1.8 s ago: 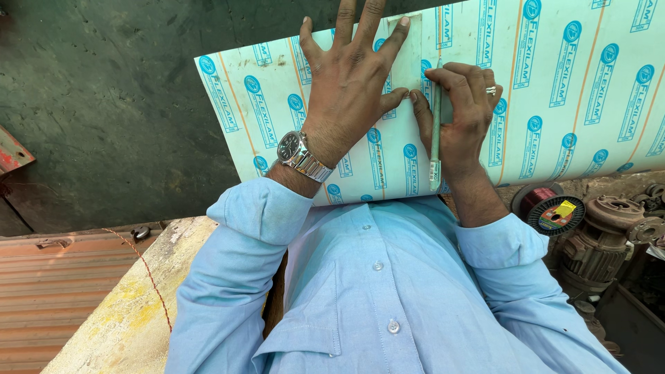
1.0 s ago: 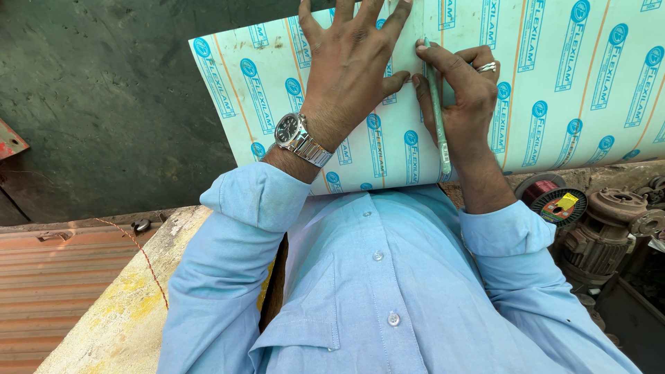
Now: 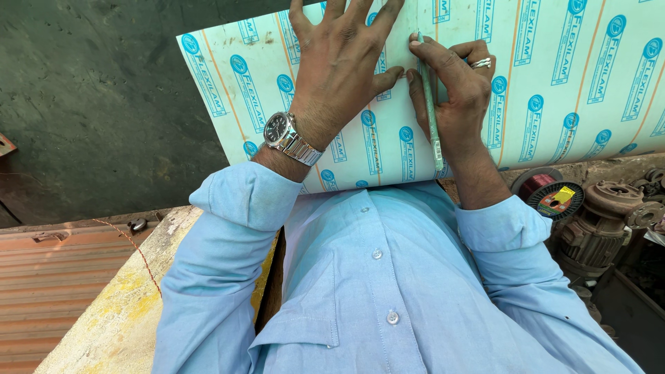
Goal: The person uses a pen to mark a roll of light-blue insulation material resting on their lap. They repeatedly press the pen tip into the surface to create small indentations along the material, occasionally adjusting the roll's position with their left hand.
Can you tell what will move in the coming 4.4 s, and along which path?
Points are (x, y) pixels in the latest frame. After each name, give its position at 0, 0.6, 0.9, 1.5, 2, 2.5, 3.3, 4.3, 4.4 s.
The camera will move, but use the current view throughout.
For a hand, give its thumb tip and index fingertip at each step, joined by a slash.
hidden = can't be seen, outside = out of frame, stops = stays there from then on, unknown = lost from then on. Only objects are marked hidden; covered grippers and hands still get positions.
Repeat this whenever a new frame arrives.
pale green pen: (430, 103) (430, 103) (429, 103) (428, 103) (440, 102) (444, 78) (444, 77) (436, 82) (437, 81)
left hand: (398, 73)/outside (398, 72)/outside (398, 73)/outside (398, 72)/outside (398, 72)/outside (398, 72)/(398, 1) (397, 67)/outside (395, 68)/(392, 1) (394, 67)/(390, 3)
right hand: (406, 70)/(414, 46) (406, 70)/(413, 47) (407, 70)/(413, 47) (407, 71)/(413, 48) (413, 72)/(428, 38) (409, 72)/(449, 17) (409, 70)/(444, 16) (409, 73)/(438, 22) (411, 73)/(437, 23)

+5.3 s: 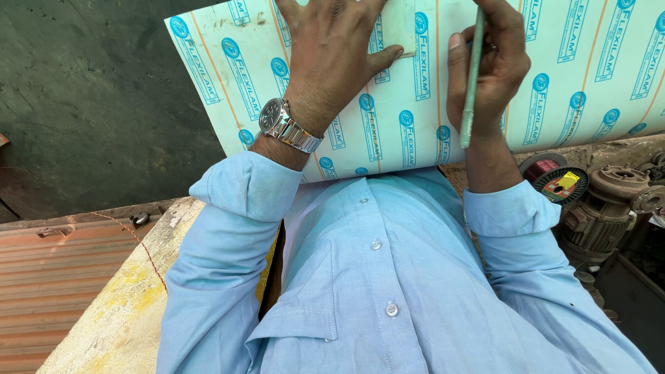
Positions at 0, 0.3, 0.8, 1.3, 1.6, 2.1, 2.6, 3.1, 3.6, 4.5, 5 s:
pale green pen: (473, 75) (499, 74) (447, 81) (446, 80) (446, 81) (507, 64) (483, 66) (475, 74) (471, 75) (477, 76) (467, 79)
right hand: (458, 34)/(479, 4) (463, 34)/(470, 15) (415, 46)/(441, 26) (415, 47)/(439, 22) (419, 46)/(440, 24) (435, 51)/(436, 39) (416, 63)/(421, 56) (412, 64)/(418, 55) (412, 64)/(417, 55) (418, 63)/(423, 54) (410, 65)/(415, 56)

